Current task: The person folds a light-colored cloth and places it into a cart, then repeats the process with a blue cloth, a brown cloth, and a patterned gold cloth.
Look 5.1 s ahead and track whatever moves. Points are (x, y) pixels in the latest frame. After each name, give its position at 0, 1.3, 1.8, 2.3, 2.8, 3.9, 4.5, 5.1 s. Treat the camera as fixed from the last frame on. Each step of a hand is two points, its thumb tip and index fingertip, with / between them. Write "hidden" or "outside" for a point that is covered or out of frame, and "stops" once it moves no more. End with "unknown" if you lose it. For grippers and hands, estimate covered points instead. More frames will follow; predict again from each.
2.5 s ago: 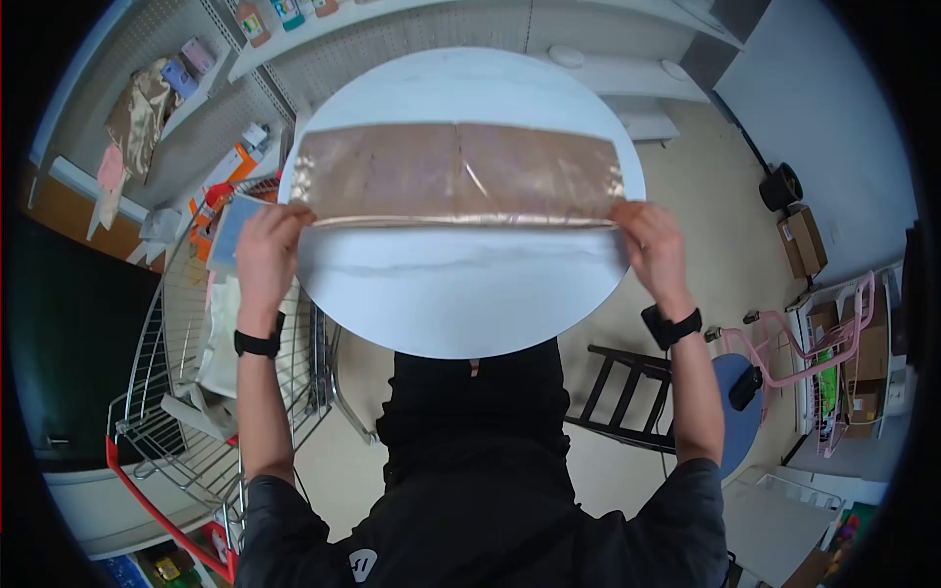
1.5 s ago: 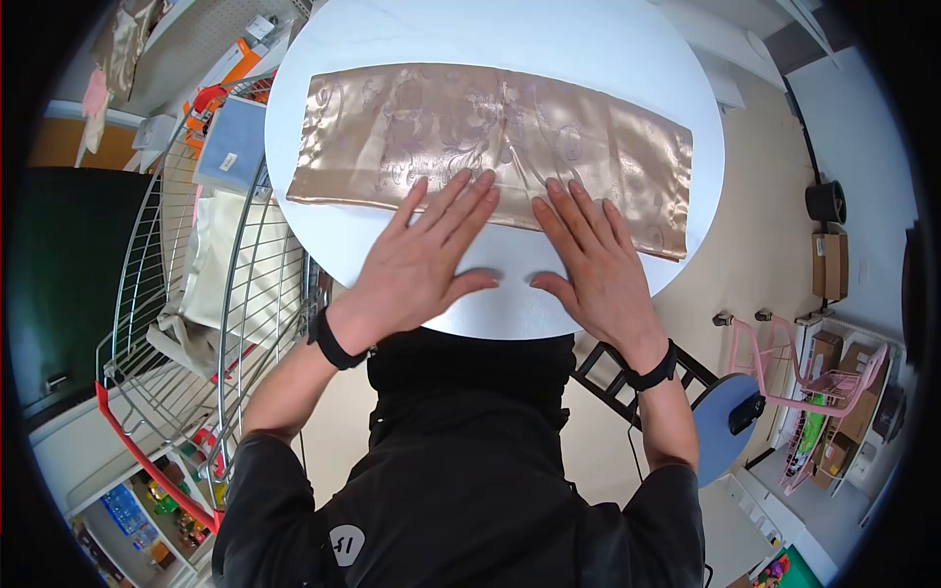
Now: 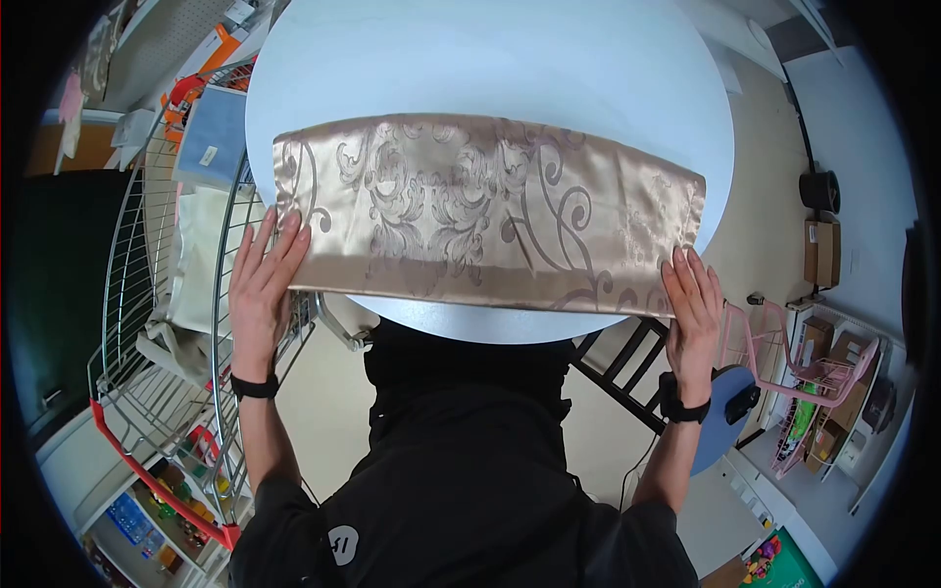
patterned gold satin cloth: (485, 210) (494, 193) (498, 190) (502, 191) (491, 199) (486, 194) (513, 206) (631, 236)
left hand: (284, 268)/(308, 227) (285, 105)/(273, 103) (392, 102)/(378, 106) (395, 101)/(368, 101) (317, 249)/(292, 196) (271, 252)/(305, 271) (255, 241)/(262, 255) (584, 276)/(613, 227)
right hand: (683, 300)/(665, 261) (710, 179)/(714, 165) (673, 146)/(676, 145) (679, 143)/(683, 139) (559, 319)/(569, 239) (442, 323)/(478, 225) (441, 358)/(464, 254) (575, 322)/(612, 220)

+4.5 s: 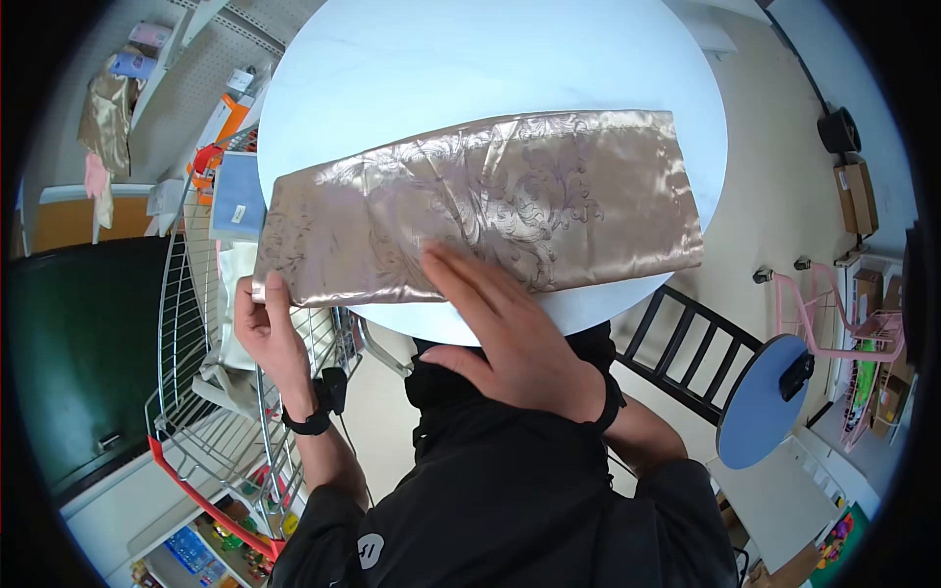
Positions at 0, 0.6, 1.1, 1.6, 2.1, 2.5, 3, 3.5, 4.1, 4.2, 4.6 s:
patterned gold satin cloth: (478, 206) (586, 204) (599, 219) (605, 201) (609, 198) (612, 201) (596, 185) (557, 170) (561, 190) (556, 197) (508, 241)
left hand: (270, 276)/(279, 287) (524, 251)/(537, 195) (572, 106)/(596, 97) (699, 124)/(674, 116) (679, 98)/(644, 89) (690, 118)/(656, 95) (561, 279)/(590, 196) (446, 189)/(439, 143) (451, 217)/(449, 191) (450, 235)/(444, 208) (434, 324)/(412, 293)
right hand: (432, 356)/(430, 256) (536, 300)/(568, 194) (636, 273)/(624, 191) (718, 239)/(721, 219) (709, 214)/(723, 217) (715, 219)/(720, 224) (708, 191)/(712, 177) (672, 125)/(676, 119) (583, 324)/(612, 279) (582, 325)/(615, 277) (566, 352)/(599, 284)

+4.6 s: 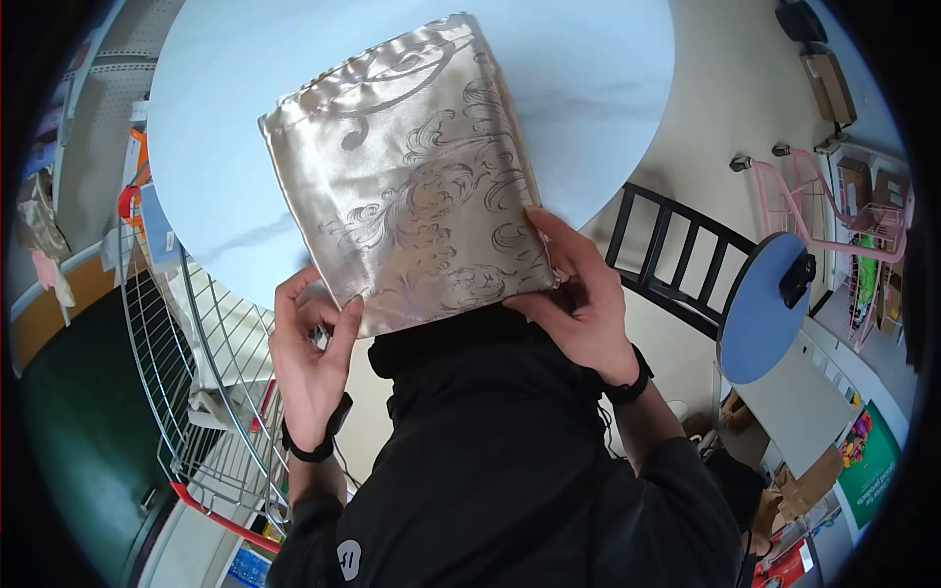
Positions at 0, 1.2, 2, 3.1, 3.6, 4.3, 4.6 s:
patterned gold satin cloth: (412, 184) (424, 185) (414, 160) (414, 160) (425, 164) (431, 193) (451, 214)
left hand: (352, 304)/(320, 276) (457, 183)/(503, 79) (474, 310)/(426, 210) (396, 326)/(358, 226) (402, 274)/(346, 119) (394, 293)/(363, 152) (393, 367)/(368, 245)
right hand: (511, 301)/(532, 211) (614, 277)/(632, 244) (467, 309)/(454, 197) (583, 247)/(529, 190) (598, 221)/(471, 138) (581, 220)/(487, 174) (569, 229)/(508, 221)

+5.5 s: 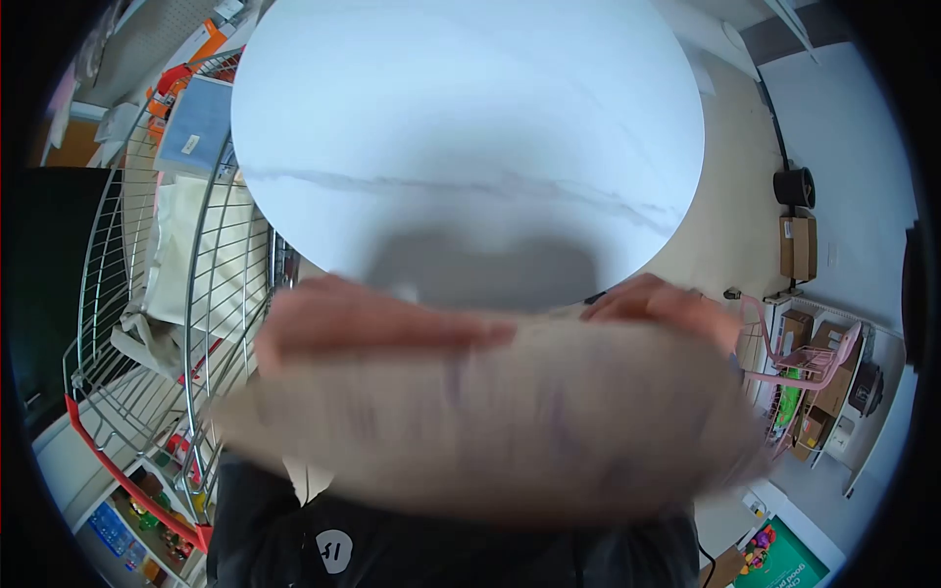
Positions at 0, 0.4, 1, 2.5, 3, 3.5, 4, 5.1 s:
patterned gold satin cloth: (500, 412) (495, 172) (510, 183) (491, 170) (491, 170) (491, 170) (499, 167) (118, 125)
left hand: (415, 370)/(457, 300) (311, 290)/(345, 279) (400, 236)/(413, 190) (521, 319)/(559, 256) (526, 317)/(572, 252) (389, 79)/(379, 86) (437, 76)/(432, 107) (106, 98)/(117, 79)
right hand: (621, 314)/(619, 284) (660, 168)/(666, 139) (548, 319)/(568, 297) (592, 220)/(617, 155) (587, 216)/(608, 152) (612, 260)/(645, 218) (596, 246)/(632, 208) (634, 192)/(631, 177)

